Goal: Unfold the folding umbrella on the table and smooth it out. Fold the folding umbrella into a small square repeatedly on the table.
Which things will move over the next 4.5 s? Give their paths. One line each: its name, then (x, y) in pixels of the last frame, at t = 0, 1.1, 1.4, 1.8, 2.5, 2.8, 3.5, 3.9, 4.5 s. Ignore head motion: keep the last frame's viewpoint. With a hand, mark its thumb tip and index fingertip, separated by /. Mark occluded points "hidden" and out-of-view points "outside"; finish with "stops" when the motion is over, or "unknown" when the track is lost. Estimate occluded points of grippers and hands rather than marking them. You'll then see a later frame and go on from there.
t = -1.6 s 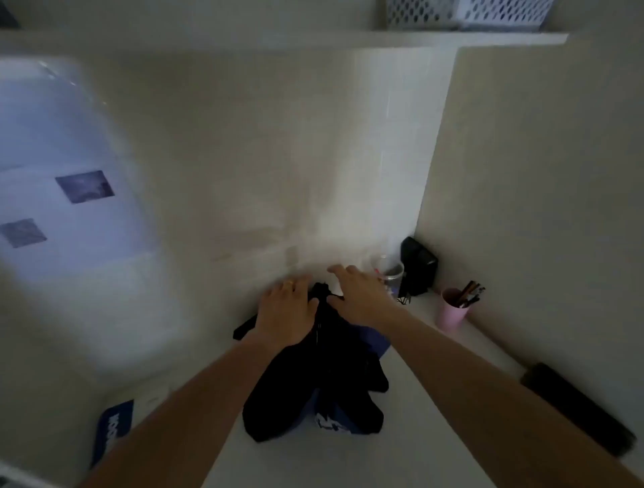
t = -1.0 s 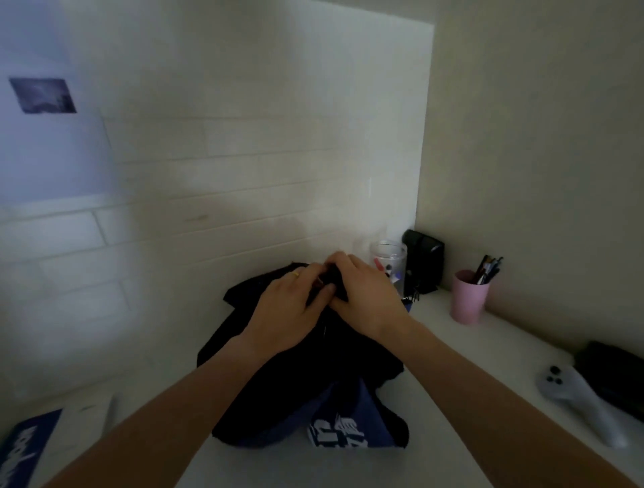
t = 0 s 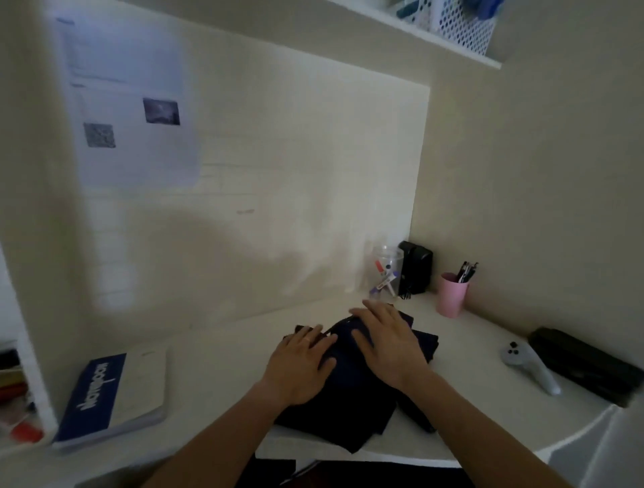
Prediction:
navy blue folding umbrella: (352, 380) (344, 353) (341, 349) (343, 236) (324, 289) (315, 261) (294, 290) (282, 245) (299, 336)
left hand: (333, 354)/(333, 332) (332, 357)/(325, 352) (344, 388)/(325, 358) (317, 277)/(301, 250) (272, 290)/(250, 299) (266, 285)/(235, 287) (245, 278)/(230, 282) (241, 266)/(236, 260) (244, 344)/(245, 317)
right hand: (355, 330)/(353, 309) (389, 359)/(374, 344) (386, 326)/(385, 331) (407, 226)/(403, 240) (363, 178)/(364, 189) (364, 149)/(361, 162) (356, 217)/(352, 205) (341, 288)/(337, 285) (334, 446)/(331, 431)

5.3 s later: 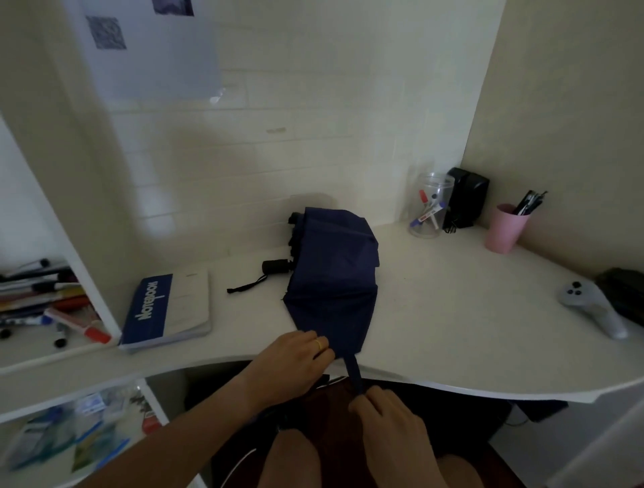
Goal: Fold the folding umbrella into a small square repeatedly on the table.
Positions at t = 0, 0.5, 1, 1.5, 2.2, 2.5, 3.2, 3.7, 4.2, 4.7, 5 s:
left hand: (317, 362)/(318, 367) (322, 331)/(327, 307) (307, 338)/(318, 302) (312, 338)/(307, 294) (314, 242)/(298, 246) (303, 246)/(299, 245) (305, 231)/(305, 236) (306, 233)/(303, 245) (306, 239)/(307, 248) (302, 235)/(303, 246) (301, 245)/(304, 255)
right hand: (360, 446)/(352, 432) (338, 326)/(331, 300) (334, 335)/(334, 294) (330, 337)/(337, 295) (361, 263)/(375, 247) (370, 258)/(372, 250) (363, 251)/(361, 248) (374, 248)/(368, 239) (366, 254)/(366, 244) (367, 254)/(368, 245) (374, 263)/(369, 258)

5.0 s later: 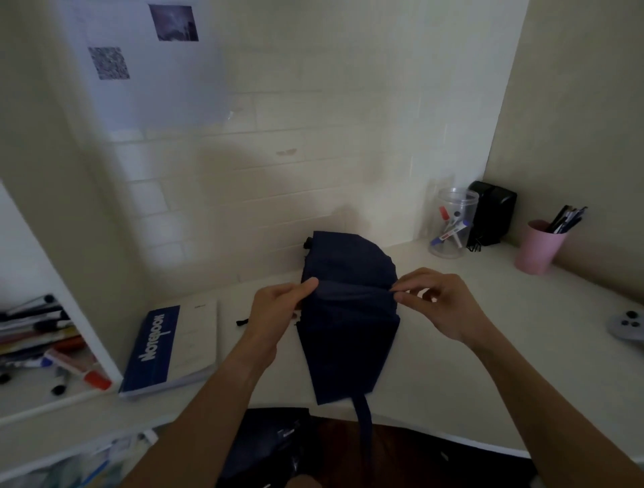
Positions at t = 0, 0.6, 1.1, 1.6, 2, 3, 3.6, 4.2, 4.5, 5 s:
left hand: (315, 280)/(318, 290) (315, 358)/(303, 394) (317, 389)/(301, 399) (345, 373)/(348, 337) (348, 382)/(342, 338) (301, 298)/(290, 307) (316, 280)/(319, 282) (309, 314)/(315, 323) (311, 326)/(314, 348) (310, 342)/(316, 358)
right hand: (397, 298)/(392, 293) (387, 374)/(386, 367) (400, 387)/(395, 387) (380, 360)/(378, 359) (358, 354)/(350, 339) (398, 288)/(398, 281) (382, 286)/(376, 262) (387, 329)/(382, 292) (394, 340)/(386, 330) (388, 350)/(391, 325)

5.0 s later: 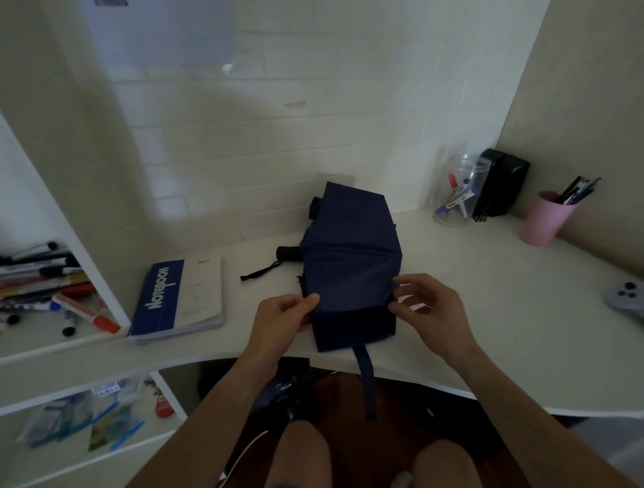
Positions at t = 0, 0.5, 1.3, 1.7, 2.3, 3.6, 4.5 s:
left hand: (315, 295)/(320, 311) (319, 315)/(315, 328) (321, 326)/(316, 337) (333, 306)/(317, 306) (350, 336)/(358, 303) (331, 227)/(334, 221) (328, 304)/(308, 325)
right hand: (391, 307)/(395, 283) (402, 318)/(390, 312) (396, 326)/(388, 314) (401, 335)/(389, 331) (370, 308)/(355, 300) (399, 250)/(399, 228) (392, 317)/(386, 299)

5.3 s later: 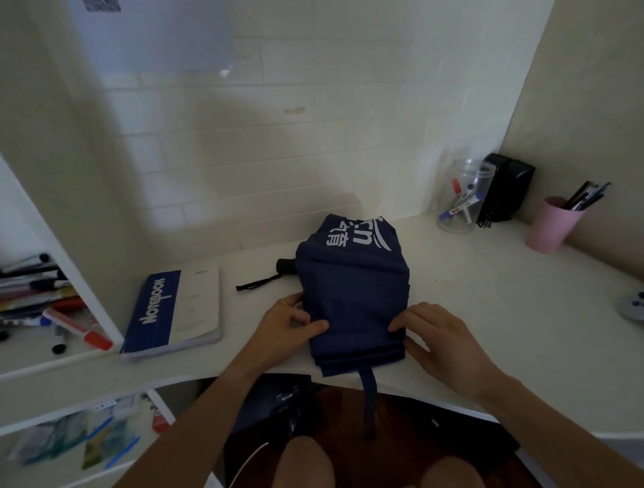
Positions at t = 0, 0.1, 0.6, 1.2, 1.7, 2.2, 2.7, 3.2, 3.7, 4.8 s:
left hand: (326, 324)/(309, 341) (324, 327)/(309, 343) (333, 350)/(358, 311) (333, 361)/(351, 322) (343, 330)/(324, 328) (358, 357)/(369, 326) (357, 354)/(368, 322) (356, 354)/(366, 322) (357, 353)/(368, 322) (329, 282)/(315, 280)
right hand: (406, 343)/(394, 334) (404, 348)/(395, 341) (404, 348)/(400, 352) (379, 353)/(370, 305) (383, 354)/(373, 306) (383, 221)/(384, 221) (357, 272)/(359, 263) (362, 265)/(365, 235) (386, 264)/(398, 262) (394, 330)/(404, 319)

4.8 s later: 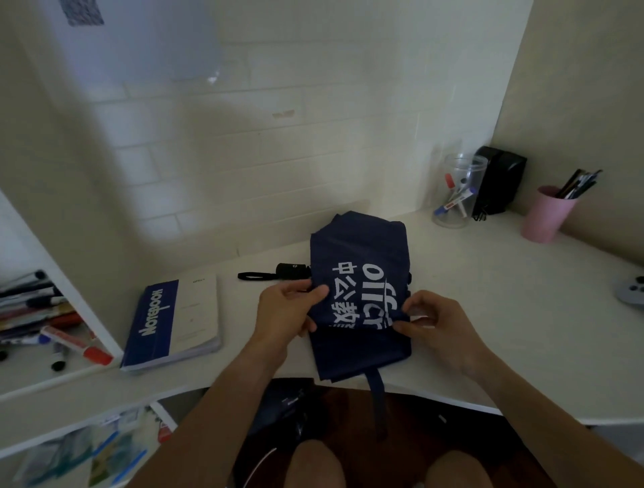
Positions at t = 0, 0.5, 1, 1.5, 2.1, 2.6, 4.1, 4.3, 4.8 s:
navy blue folding umbrella: (359, 292) (358, 294) (356, 293) (356, 293) (356, 292) (357, 292) (358, 306) stops
left hand: (327, 283)/(312, 282) (317, 304)/(326, 311) (312, 321)/(323, 322) (322, 321)/(326, 350) (322, 339)/(301, 368) (347, 355)/(357, 312) (311, 341)/(302, 322) (310, 300)/(306, 315) (336, 352)/(331, 318)
right hand: (394, 328)/(404, 317) (395, 313)/(397, 305) (403, 320)/(401, 320) (395, 329)/(405, 339) (376, 338)/(373, 327) (375, 352)/(367, 323) (402, 355)/(395, 351) (400, 338)/(413, 365) (403, 321)/(412, 298)

